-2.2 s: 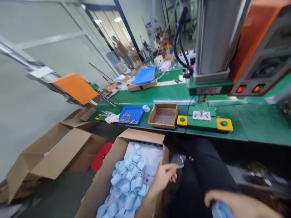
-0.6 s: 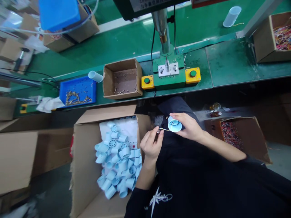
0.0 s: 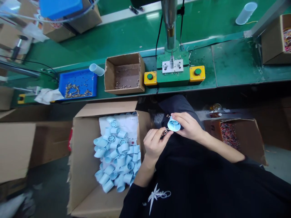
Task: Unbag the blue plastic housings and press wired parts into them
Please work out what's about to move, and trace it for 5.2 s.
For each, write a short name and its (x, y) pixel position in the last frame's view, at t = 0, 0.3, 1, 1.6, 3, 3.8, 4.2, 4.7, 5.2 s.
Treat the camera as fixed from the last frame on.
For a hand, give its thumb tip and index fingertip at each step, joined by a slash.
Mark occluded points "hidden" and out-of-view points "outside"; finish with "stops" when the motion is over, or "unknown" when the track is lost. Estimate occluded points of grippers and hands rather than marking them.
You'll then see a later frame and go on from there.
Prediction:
light blue plastic housing: (174, 124) (173, 125) (172, 127) (173, 124) (173, 127) (173, 128) (174, 126) (172, 127) (173, 130)
small metal part with yellow wire: (165, 131) (163, 131) (167, 130) hidden hidden (173, 127) (173, 125) (172, 126) (174, 108)
left hand: (170, 131)/(166, 129) (167, 127)/(164, 130) (171, 128)/(165, 131) (167, 128)/(167, 127) (172, 125)/(171, 127) (164, 124)/(169, 118) (164, 124)/(165, 130) (163, 124)/(161, 115) (174, 129)/(170, 116)
right hand: (172, 128)/(169, 118) (172, 127)/(168, 120) (172, 128)/(167, 122) (176, 127)/(165, 123) (173, 127)/(165, 120) (169, 134)/(169, 121) (170, 133)/(171, 118) (169, 134)/(168, 120) (169, 133)/(164, 126)

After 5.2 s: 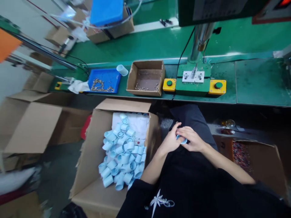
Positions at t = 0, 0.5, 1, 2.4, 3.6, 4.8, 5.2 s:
light blue plastic housing: (182, 139) (182, 138) (203, 71) (198, 66) (198, 66) hidden hidden
small metal part with yellow wire: (188, 118) (195, 96) (203, 70) hidden hidden hidden hidden
left hand: (183, 138)/(181, 124) (187, 136)/(183, 123) (155, 84)/(155, 84) (171, 80)/(172, 82) (182, 66)/(181, 71) (134, 142)/(138, 143) (138, 136)/(141, 135)
right hand: (179, 141)/(175, 133) (180, 141)/(176, 131) (194, 78)/(207, 58) (218, 86)/(217, 84) (214, 91)/(215, 86) unknown

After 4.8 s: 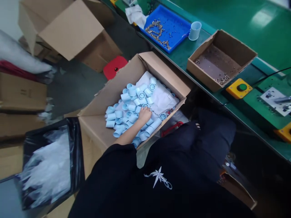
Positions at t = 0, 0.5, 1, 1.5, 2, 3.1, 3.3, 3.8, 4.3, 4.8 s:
light blue plastic housing: hidden hidden (161, 116) (152, 109) (164, 119) (206, 170) (210, 169) (211, 171) (222, 172) (222, 165)
small metal part with orange wire: hidden hidden hidden hidden (157, 113) (196, 155) (198, 149) (201, 150) (205, 150) (204, 157)
left hand: (150, 113)/(152, 117) (157, 112)/(159, 112) (160, 112)/(160, 112) (147, 103)/(147, 105) (158, 112)/(154, 111) (195, 153)/(193, 155) (195, 149)/(195, 150) (204, 157)/(208, 155) (204, 149)/(205, 149) (203, 158)/(206, 156)

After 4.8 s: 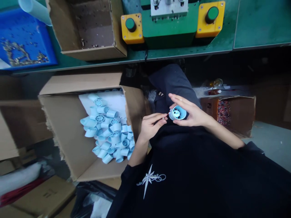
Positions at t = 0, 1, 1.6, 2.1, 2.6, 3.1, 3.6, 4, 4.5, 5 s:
light blue plastic housing: (178, 113) (175, 112) (174, 112) (172, 114) (172, 115) (170, 118) (174, 110) (192, 58) outside outside
small metal part with orange wire: (166, 118) (157, 123) (158, 117) (165, 121) (167, 117) (170, 113) (172, 109) (189, 59) outside hidden
left hand: (166, 120)/(168, 116) (157, 123)/(158, 120) (160, 118)/(160, 114) (169, 122)/(166, 121) (172, 113)/(170, 113) (176, 118)/(170, 100) (158, 98)/(161, 92) (111, 21)/(120, 22) (111, 31)/(117, 34) (126, 25)/(135, 29)
right hand: (173, 122)/(170, 97) (172, 117)/(168, 105) (171, 117)/(167, 106) (169, 118)/(165, 107) (169, 118)/(164, 108) (167, 123)/(164, 114) (169, 119)/(165, 105) (178, 73)/(185, 40) outside outside

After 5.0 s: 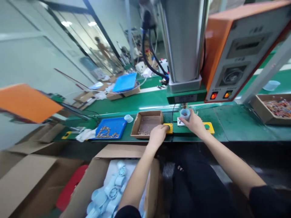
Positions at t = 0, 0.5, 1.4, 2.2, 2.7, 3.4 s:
left hand: (165, 128)/(167, 129) (167, 127)/(169, 127) (185, 114)/(184, 114) (186, 113)/(185, 114) (182, 112)/(180, 115) (152, 144)/(151, 138)
right hand: (179, 117)/(185, 111) (204, 127)/(204, 127) (205, 127)/(203, 127) stops

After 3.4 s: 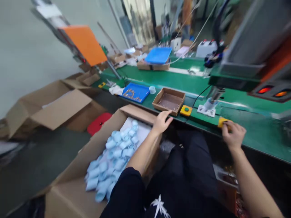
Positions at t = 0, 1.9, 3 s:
left hand: (170, 118)/(170, 113) (154, 132)/(155, 132) (136, 126)/(136, 126)
right hand: (224, 126)/(223, 126) (223, 146)/(232, 142) (198, 155)/(200, 153)

